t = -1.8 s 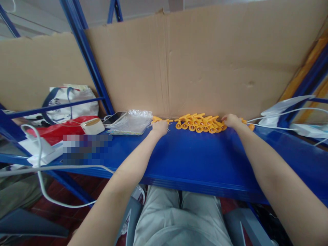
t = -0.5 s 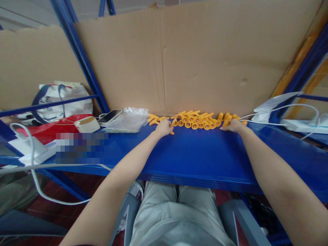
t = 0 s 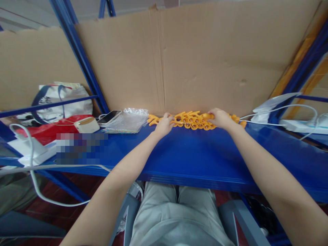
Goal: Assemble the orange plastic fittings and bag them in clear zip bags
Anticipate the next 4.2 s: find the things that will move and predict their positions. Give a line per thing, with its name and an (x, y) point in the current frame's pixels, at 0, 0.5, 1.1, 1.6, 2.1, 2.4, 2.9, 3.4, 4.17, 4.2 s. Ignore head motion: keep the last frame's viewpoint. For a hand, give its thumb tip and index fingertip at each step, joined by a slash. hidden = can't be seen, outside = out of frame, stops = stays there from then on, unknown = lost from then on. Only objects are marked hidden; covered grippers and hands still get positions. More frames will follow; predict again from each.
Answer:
orange plastic sleeve: (209, 116) (196, 123) (196, 122) (193, 122) (193, 124) (193, 122) stops
left hand: (172, 123)/(175, 121) (173, 123)/(174, 121) (175, 123)/(176, 122) (179, 125)/(178, 124) stops
right hand: (207, 119)/(205, 115) (196, 125)/(194, 123) (194, 125)/(191, 122) (193, 124)/(188, 121) (192, 126)/(187, 124) (192, 126)/(187, 119) (191, 118)/(193, 124) stops

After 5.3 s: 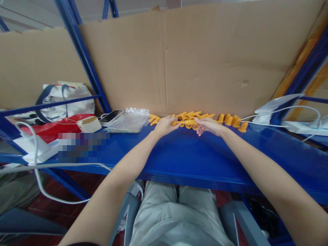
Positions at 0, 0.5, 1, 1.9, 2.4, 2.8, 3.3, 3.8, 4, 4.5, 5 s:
orange T-handle with metal screw: (177, 122) (177, 122) (177, 122) (178, 123) (179, 122) (179, 122) (178, 116) (200, 111) (198, 113) hidden hidden
orange plastic sleeve: (191, 122) (191, 122) (192, 122) (193, 122) (194, 123) (194, 123) (192, 116) (208, 117) (204, 120) stops
left hand: (179, 125)/(177, 122) (179, 124)/(177, 121) (180, 124)/(177, 121) (183, 124)/(178, 124) (184, 124)/(181, 121) (184, 125)/(181, 121) (175, 122)/(176, 111) (164, 128)/(165, 125) stops
right hand: (192, 118)/(195, 127) (192, 125)/(194, 123) (191, 120)/(196, 127) (193, 114)/(194, 122) (197, 114)/(195, 123) (196, 115)/(197, 125) (194, 116)/(194, 116) (206, 117)/(205, 112) (202, 120)/(201, 113) (203, 123)/(200, 117) (203, 123)/(201, 118)

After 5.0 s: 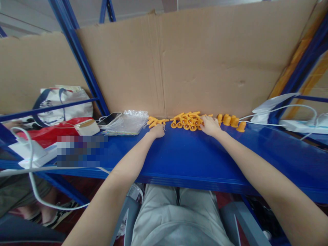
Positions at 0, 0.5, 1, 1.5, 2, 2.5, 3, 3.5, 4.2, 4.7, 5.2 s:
orange T-handle with metal screw: hidden hidden (162, 123) (165, 129) (166, 126) (167, 123) (170, 122) (171, 122) (177, 124) stops
orange plastic sleeve: (241, 126) (241, 126) (241, 126) (241, 124) (235, 119) (227, 112) (193, 123) (192, 123) (188, 124) stops
left hand: (162, 131)/(163, 128) (161, 132)/(163, 128) (160, 119)/(161, 119) (166, 122)/(165, 122) (167, 129)/(166, 131) (168, 124)/(168, 123) (169, 124)/(170, 123) (170, 124)/(172, 124) (176, 126)/(178, 126) (174, 126)/(176, 127) (173, 124)/(175, 126)
right hand: (201, 124)/(200, 119) (198, 128)/(197, 116) (217, 117)/(217, 108) (230, 125)/(242, 121) unknown

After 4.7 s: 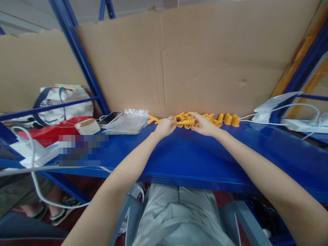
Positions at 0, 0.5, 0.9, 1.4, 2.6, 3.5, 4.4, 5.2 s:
right hand: (191, 126)/(186, 113) (190, 124)/(191, 120) (190, 123)/(190, 121) (190, 122)/(189, 118) (191, 116)/(191, 123) (192, 120)/(193, 121) (193, 113)/(196, 125) (191, 115)/(195, 125)

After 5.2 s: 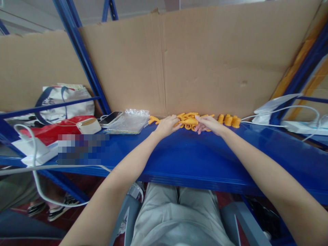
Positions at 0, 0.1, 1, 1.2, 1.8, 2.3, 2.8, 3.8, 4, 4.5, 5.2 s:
orange T-handle with metal screw: (180, 122) (180, 122) (180, 119) (184, 110) (198, 112) (196, 113) stops
orange plastic sleeve: (192, 122) (192, 122) (191, 121) (198, 113) (204, 119) (201, 120) (202, 120) hidden hidden hidden hidden
orange T-handle with metal screw: hidden hidden hidden hidden (162, 123) (165, 123) (166, 121) (170, 130) (170, 130) (170, 131) (169, 125)
orange plastic sleeve: (236, 122) (236, 122) (236, 122) (236, 122) (236, 122) (236, 122) (236, 122) (235, 122) (235, 122) (237, 122) (232, 112)
left hand: (181, 123)/(179, 123) (181, 123)/(179, 123) (179, 124)/(180, 120) (177, 122)/(178, 115) (166, 130)/(170, 130) (162, 128)/(168, 128) (168, 117)/(168, 120) (174, 132)/(170, 133) (173, 133)/(170, 133) (172, 132)/(168, 126) (168, 127)/(170, 125)
right hand: (192, 116)/(195, 126) (192, 115)/(195, 125) (192, 117)/(194, 120) (200, 110)/(202, 113) (201, 120)/(200, 114) (200, 122)/(200, 113) (202, 121)/(201, 118) (230, 127)/(231, 123) (228, 127)/(228, 125) (236, 126)/(238, 121) (230, 116)/(233, 111)

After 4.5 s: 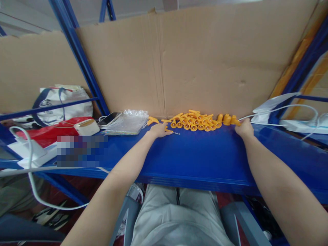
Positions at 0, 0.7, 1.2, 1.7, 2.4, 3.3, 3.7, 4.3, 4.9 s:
orange T-handle with metal screw: (169, 131) (168, 126) (170, 124) (174, 125) stops
orange plastic sleeve: (236, 122) (231, 112) (192, 123) (189, 125) (191, 125) (189, 122) stops
left hand: (171, 133)/(167, 126) (167, 128)/(169, 125) (168, 126)/(170, 123) (173, 126)/(174, 123) (177, 126)/(176, 122) (177, 124)/(174, 121) stops
right hand: (235, 126)/(237, 121) (229, 116)/(232, 111) (193, 125)/(188, 121) (189, 126)/(186, 124) (187, 125)/(188, 122) (190, 124)/(190, 121) (190, 116)/(192, 127) (191, 116)/(192, 126) (191, 119)/(193, 125)

